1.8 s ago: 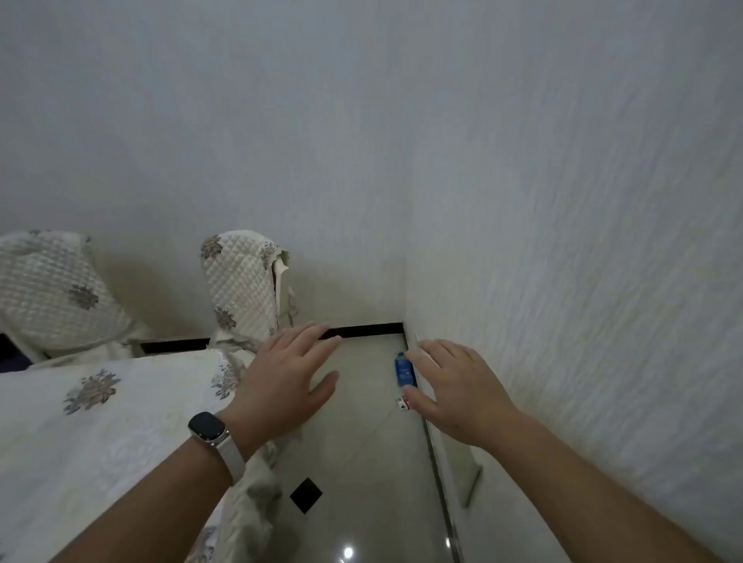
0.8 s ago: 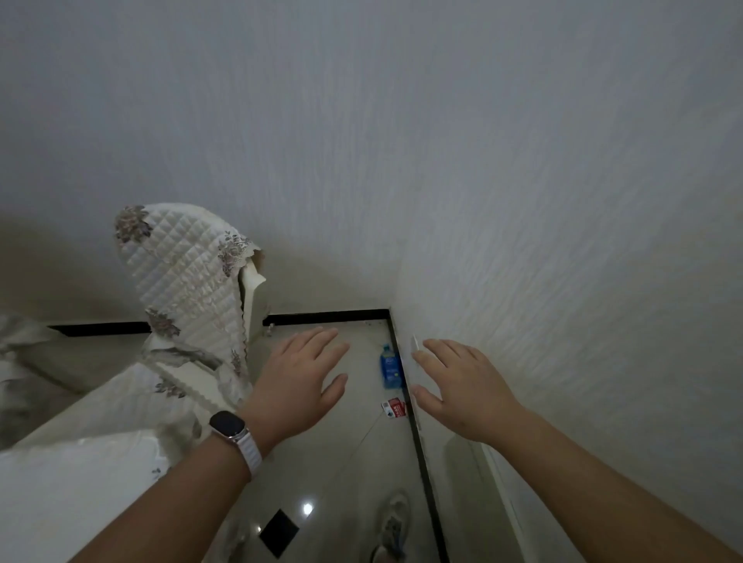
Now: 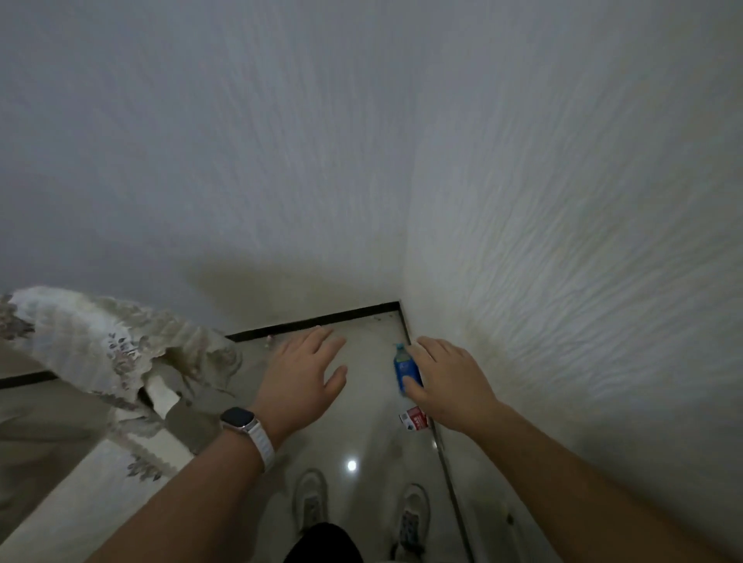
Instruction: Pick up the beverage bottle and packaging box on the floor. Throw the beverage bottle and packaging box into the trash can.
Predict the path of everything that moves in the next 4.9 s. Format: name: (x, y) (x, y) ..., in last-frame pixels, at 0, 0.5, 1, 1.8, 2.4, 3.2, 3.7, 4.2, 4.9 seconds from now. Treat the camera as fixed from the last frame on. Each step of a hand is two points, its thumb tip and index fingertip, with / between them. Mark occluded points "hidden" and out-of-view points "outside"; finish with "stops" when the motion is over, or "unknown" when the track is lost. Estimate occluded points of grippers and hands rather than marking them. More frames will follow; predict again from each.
blue plastic beverage bottle: (406, 371) (406, 371) (406, 371) (407, 371) (406, 372) (379, 327) (368, 304) (410, 329) outside
small red and white packaging box: (414, 419) (414, 419) (414, 419) (411, 417) (414, 408) (418, 359) (440, 334) (464, 406) outside
left hand: (342, 368)/(338, 346) (365, 336)/(364, 328) (390, 370)/(387, 367) (416, 377)/(406, 376) (409, 382)/(396, 375) (390, 343)/(376, 327) (378, 328)/(364, 296) (394, 368)/(402, 331) outside
right hand: (406, 378)/(411, 353) (408, 374)/(418, 362) (404, 402)/(412, 390) (406, 422)/(420, 410) (413, 414)/(413, 416) (417, 357)/(416, 360) (438, 332)/(438, 335) (456, 406)/(456, 415) outside

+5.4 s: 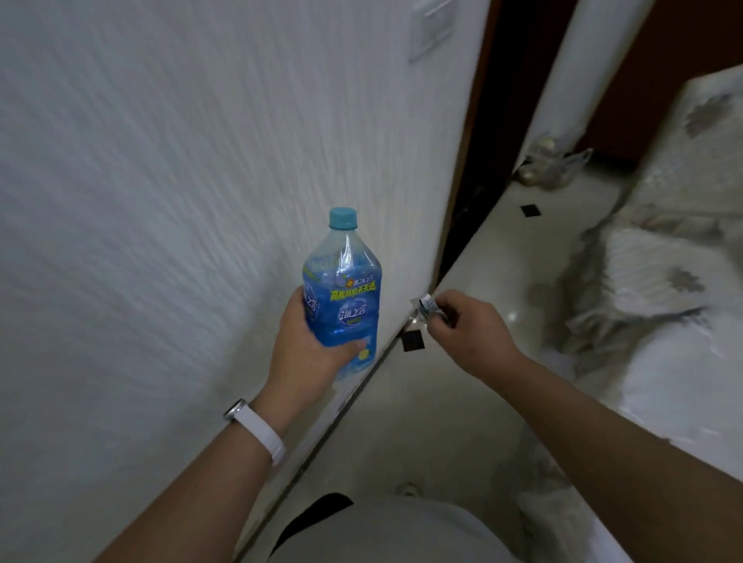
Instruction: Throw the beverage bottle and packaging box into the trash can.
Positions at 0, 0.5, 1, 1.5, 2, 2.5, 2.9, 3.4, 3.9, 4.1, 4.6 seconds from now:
blue plastic beverage bottle: (342, 298) (465, 199) (535, 168) (606, 100) (653, 61) (676, 11) outside outside outside outside outside
small red and white packaging box: (427, 309) (534, 247) (598, 224) (688, 130) (705, 82) (716, 29) (719, 17) outside outside outside outside
left hand: (367, 344)/(338, 292) (472, 244)/(464, 193) (533, 207)/(534, 158) (609, 130)/(604, 92) (649, 89)/(650, 54) (671, 32)/(672, 7) (681, 21)/outside (741, 2)/outside outside outside outside
right hand: (435, 316)/(434, 319) (535, 256)/(535, 259) (598, 233)/(596, 235) (687, 135)/(687, 139) (706, 88)/(704, 89) (714, 34)/(712, 35) (718, 20)/(717, 22) outside outside outside outside

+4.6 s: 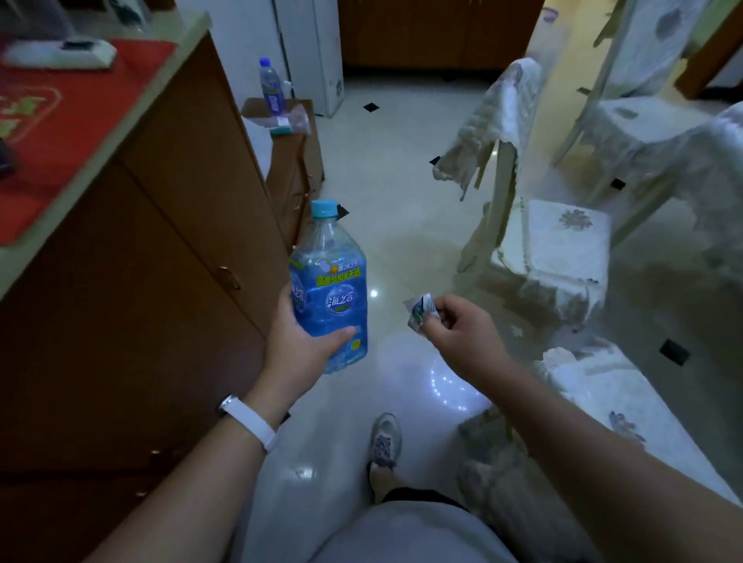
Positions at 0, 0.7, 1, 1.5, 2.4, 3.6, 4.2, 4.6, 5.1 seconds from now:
blue plastic beverage bottle: (330, 290) (370, 126) (388, 71) (411, 31) outside outside outside outside outside
small red and white packaging box: (423, 311) (433, 145) (433, 99) (446, 60) outside outside outside outside outside
left hand: (353, 332)/(319, 285) (379, 155)/(366, 122) (392, 100)/(385, 67) (411, 56)/(408, 26) outside outside outside outside outside
right hand: (427, 320)/(432, 328) (433, 148)/(435, 155) (432, 104)/(431, 107) (447, 63)/(446, 66) outside outside outside outside outside

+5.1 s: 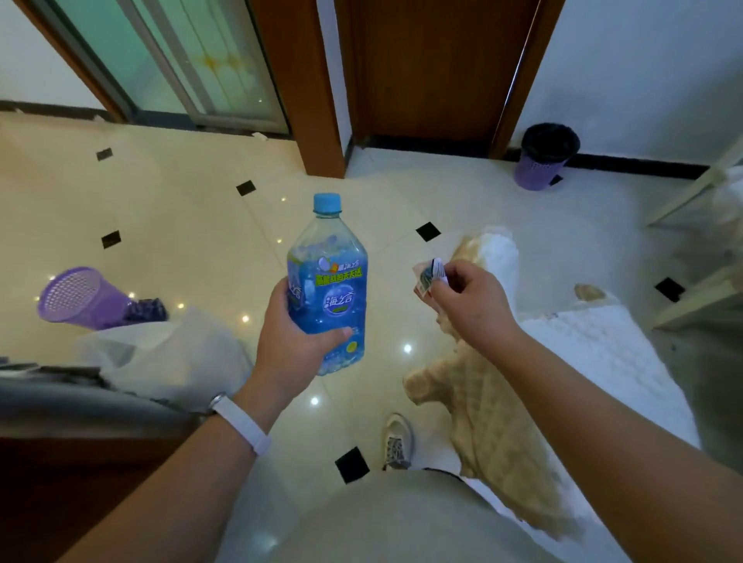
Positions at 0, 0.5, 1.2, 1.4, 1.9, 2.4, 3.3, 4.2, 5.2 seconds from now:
blue plastic beverage bottle: (327, 289) (343, 155) (390, 50) (420, 38) outside outside outside (569, 108) (572, 117)
small red and white packaging box: (430, 280) (426, 171) (438, 63) (465, 55) (572, 6) outside (654, 0) (581, 115) (564, 119)
left hand: (350, 332)/(314, 282) (351, 195)/(333, 149) (386, 75)/(383, 40) (416, 60)/(415, 26) (516, 9)/outside outside (615, 0)/outside (566, 116)/(563, 104) (563, 115)/(564, 115)
right hand: (438, 279)/(437, 291) (432, 159)/(432, 179) (448, 63)/(443, 72) (475, 54)/(468, 60) (583, 7)/(574, 13) (626, 1)/(619, 6) (654, 6)/(651, 9) (580, 120)/(579, 122) (578, 119)/(580, 127)

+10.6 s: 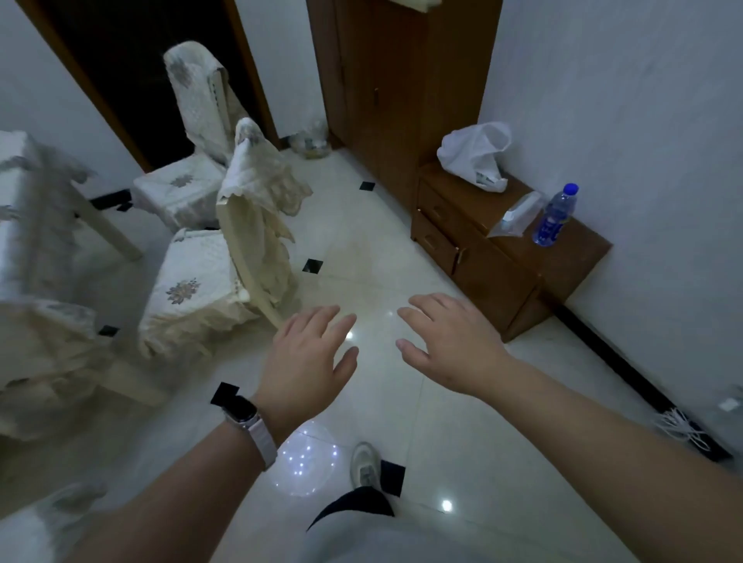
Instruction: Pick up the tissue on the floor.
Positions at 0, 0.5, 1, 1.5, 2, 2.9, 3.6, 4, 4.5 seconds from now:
left hand: (349, 348)/(344, 321) (354, 211)/(350, 199) (339, 140)/(335, 133) (354, 100)/(345, 98) (320, 92)/(311, 93) (254, 90)/(245, 97) (243, 113)/(236, 124) (240, 152)/(236, 164) (250, 227)/(248, 236)
right hand: (403, 341)/(410, 317) (389, 198)/(394, 190) (371, 128)/(373, 123) (379, 79)/(376, 81) (342, 78)/(338, 80) (255, 73)/(250, 79) (236, 95)/(230, 104) (234, 138)/(230, 145) (251, 214)/(246, 219)

